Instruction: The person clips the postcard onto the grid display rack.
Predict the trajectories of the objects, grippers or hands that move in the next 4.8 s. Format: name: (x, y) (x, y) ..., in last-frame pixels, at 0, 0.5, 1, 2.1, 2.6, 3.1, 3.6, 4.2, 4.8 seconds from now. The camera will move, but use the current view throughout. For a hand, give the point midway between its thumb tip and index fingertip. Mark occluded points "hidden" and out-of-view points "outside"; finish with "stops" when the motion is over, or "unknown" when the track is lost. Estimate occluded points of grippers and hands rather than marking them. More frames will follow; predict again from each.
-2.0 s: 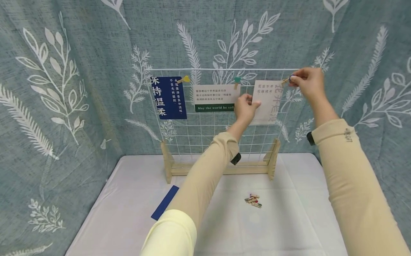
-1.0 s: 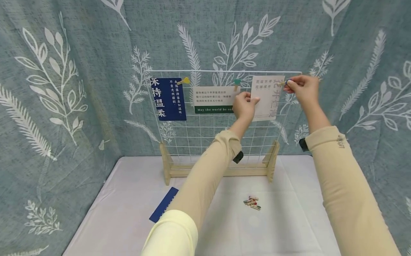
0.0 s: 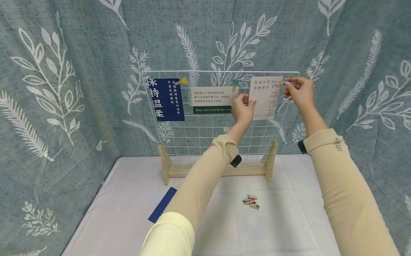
left hand: (244, 99) (243, 100) (241, 104) (235, 126) (232, 134) (222, 142) (212, 149) (207, 156) (199, 163)
right hand: (276, 84) (275, 84) (276, 85) (279, 96) (278, 104) (270, 115) (266, 124) (264, 139) (252, 160)

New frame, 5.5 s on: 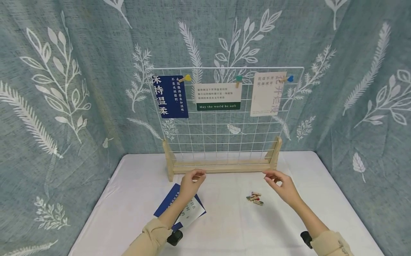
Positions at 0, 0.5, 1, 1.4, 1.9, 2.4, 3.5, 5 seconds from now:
navy postcard with two lines of text: (171, 201) (171, 201) (171, 201) (171, 201) (171, 201) (171, 201) (171, 201) (176, 215)
left hand: (198, 171) (189, 182) (181, 192) (177, 193) (175, 193) (174, 195) (177, 203) (177, 201)
right hand: (255, 174) (251, 182) (250, 187) (252, 189) (252, 191) (251, 191) (250, 189) (249, 194)

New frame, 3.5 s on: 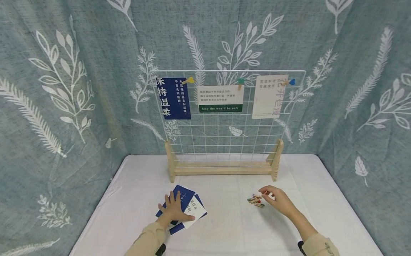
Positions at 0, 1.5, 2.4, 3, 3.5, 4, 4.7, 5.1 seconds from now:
navy postcard with two lines of text: (177, 203) (178, 206) (178, 205) (181, 203) (189, 195) (195, 190) (203, 192) (208, 192)
left hand: (179, 203) (178, 201) (177, 196) (178, 193) (181, 182) (183, 179) (196, 192) (195, 191)
right hand: (251, 191) (250, 196) (252, 196) (251, 198) (251, 198) (251, 197) (251, 202) (252, 202)

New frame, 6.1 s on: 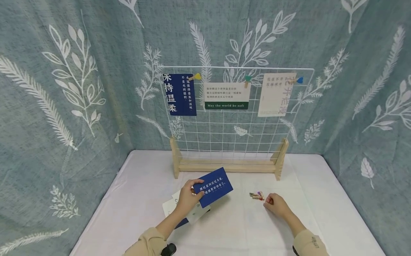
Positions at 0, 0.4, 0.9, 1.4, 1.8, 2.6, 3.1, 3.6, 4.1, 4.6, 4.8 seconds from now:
navy postcard with two lines of text: (213, 187) (210, 184) (211, 182) (208, 182) (211, 182) (202, 173) (200, 169) (200, 162) (197, 155) (194, 149) (195, 145)
wooden clip with dark green heart: (266, 201) (269, 193) (263, 180) (257, 173) (254, 174) (249, 171) (246, 170) (243, 163) (237, 152) (231, 146) (230, 144)
left hand: (196, 185) (191, 179) (193, 179) (191, 176) (189, 172) (181, 173) (179, 169) (178, 163) (176, 156) (173, 150) (174, 145)
right hand: (256, 201) (256, 191) (247, 177) (246, 169) (242, 172) (241, 171) (238, 168) (234, 161) (230, 152) (224, 146) (223, 143)

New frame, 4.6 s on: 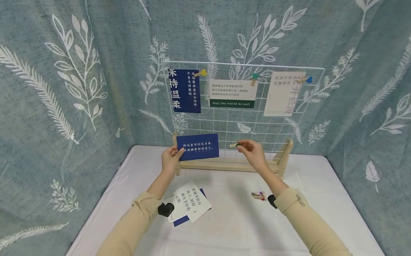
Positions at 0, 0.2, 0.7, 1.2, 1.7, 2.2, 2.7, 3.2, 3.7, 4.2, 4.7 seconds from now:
navy postcard with two lines of text: (198, 147) (198, 143) (199, 136) (195, 128) (194, 125) stops
wooden clip with dark green heart: (235, 145) (234, 143) (230, 135) (225, 125) (220, 119) (219, 115) stops
left hand: (176, 147) (177, 142) (177, 136) (173, 128) (172, 125) (173, 122) (173, 123) (172, 123) (169, 124) stops
right hand: (228, 145) (227, 141) (224, 133) (219, 124) (215, 118) (214, 115) (212, 114) (210, 114) (212, 114) (213, 117) (215, 122)

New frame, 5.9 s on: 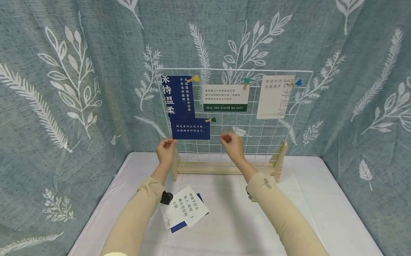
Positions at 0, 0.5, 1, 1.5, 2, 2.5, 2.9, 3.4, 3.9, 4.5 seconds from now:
left hand: (168, 139) (169, 144) (175, 152) (180, 160) (181, 175) (180, 188) (175, 199) (170, 205) (167, 208) (167, 210)
right hand: (212, 138) (216, 145) (219, 154) (224, 163) (227, 176) (232, 186) (240, 190) (249, 192) stops

